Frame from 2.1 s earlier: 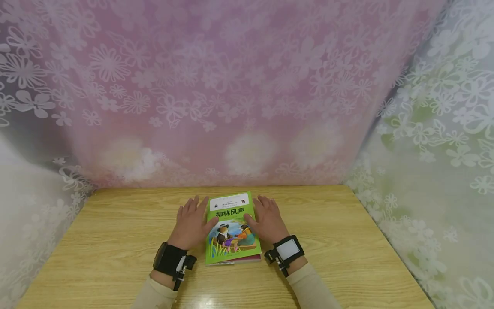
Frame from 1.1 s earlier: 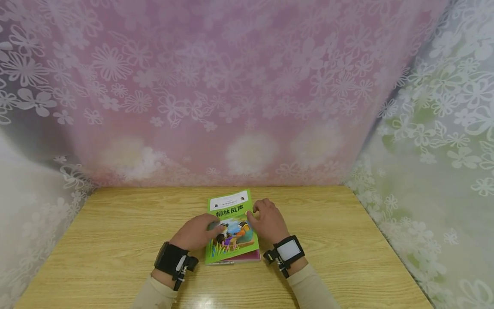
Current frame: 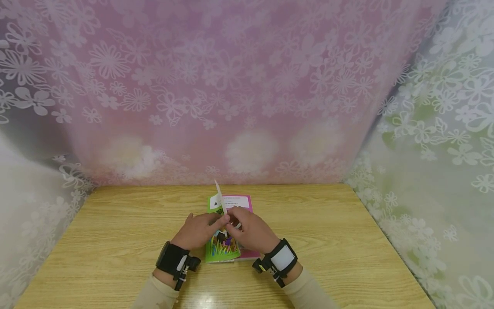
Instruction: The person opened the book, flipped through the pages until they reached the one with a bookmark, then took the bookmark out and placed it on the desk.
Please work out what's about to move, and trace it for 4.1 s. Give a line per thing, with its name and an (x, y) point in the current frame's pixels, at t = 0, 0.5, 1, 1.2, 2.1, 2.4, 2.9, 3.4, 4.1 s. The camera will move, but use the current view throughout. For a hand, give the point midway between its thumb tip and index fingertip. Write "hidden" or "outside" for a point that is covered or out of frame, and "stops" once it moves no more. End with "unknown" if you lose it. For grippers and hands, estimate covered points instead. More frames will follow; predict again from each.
illustrated paperback book with green cover: (232, 227) (231, 226) (231, 226) (230, 227) (218, 226) (215, 226) (210, 227) stops
left hand: (231, 217) (229, 218) (219, 210) (215, 208) (196, 209) (198, 213) (203, 220) (207, 225) (207, 227)
right hand: (227, 222) (227, 224) (241, 221) (234, 224) (235, 229) stops

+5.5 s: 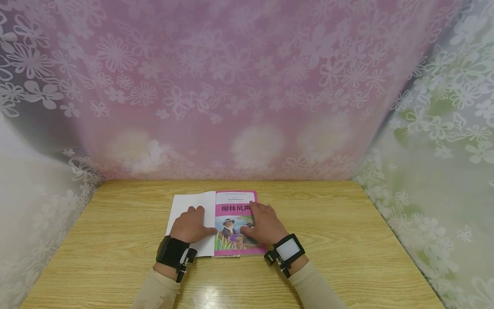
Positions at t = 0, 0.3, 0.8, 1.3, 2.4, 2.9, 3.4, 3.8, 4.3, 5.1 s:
left hand: (213, 222) (213, 223) (213, 222) (213, 223) (220, 212) (209, 203) (214, 213) (202, 206) (199, 215) (198, 225)
right hand: (249, 215) (248, 215) (247, 215) (245, 220) (234, 221) (240, 224) stops

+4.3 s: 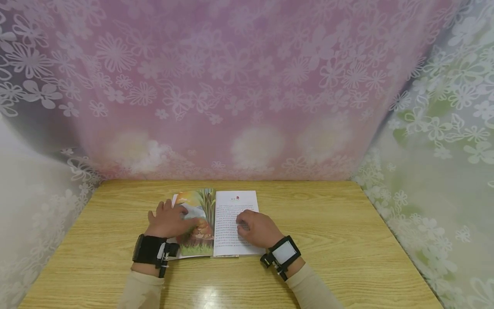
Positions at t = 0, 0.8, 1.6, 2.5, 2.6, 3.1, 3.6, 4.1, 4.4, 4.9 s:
left hand: (198, 215) (197, 225) (215, 217) (216, 217) stops

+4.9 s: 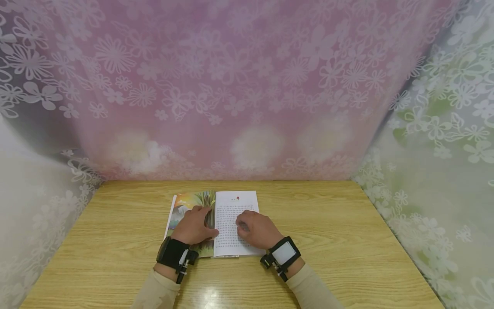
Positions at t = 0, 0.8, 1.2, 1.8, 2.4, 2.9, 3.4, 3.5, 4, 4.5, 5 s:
right hand: (241, 226) (241, 227) (242, 224) (250, 215) (248, 215) (241, 220) (228, 206) (227, 206) (206, 244) (204, 246) (224, 228)

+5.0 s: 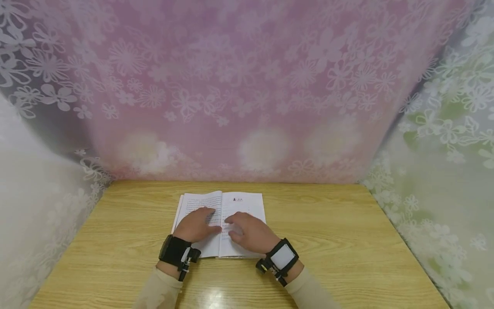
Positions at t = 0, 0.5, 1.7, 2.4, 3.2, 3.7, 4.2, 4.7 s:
left hand: (221, 218) (223, 219) (223, 218) (218, 200) (223, 205) (207, 199) (208, 201) (219, 212)
right hand: (230, 229) (251, 223) (246, 213) (226, 221) (223, 225) (220, 243) (219, 248) (218, 250)

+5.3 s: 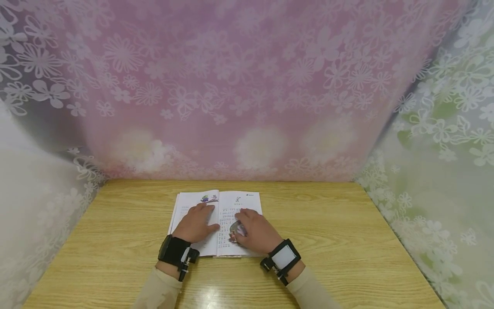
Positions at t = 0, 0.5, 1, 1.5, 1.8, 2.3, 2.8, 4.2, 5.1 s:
left hand: (220, 215) (220, 215) (220, 216) (220, 216) (220, 215) (219, 203) (219, 203) (212, 202) (219, 217)
right hand: (237, 225) (250, 217) (249, 218) (248, 228) (248, 230) (233, 221) (224, 226) (214, 253) (242, 222)

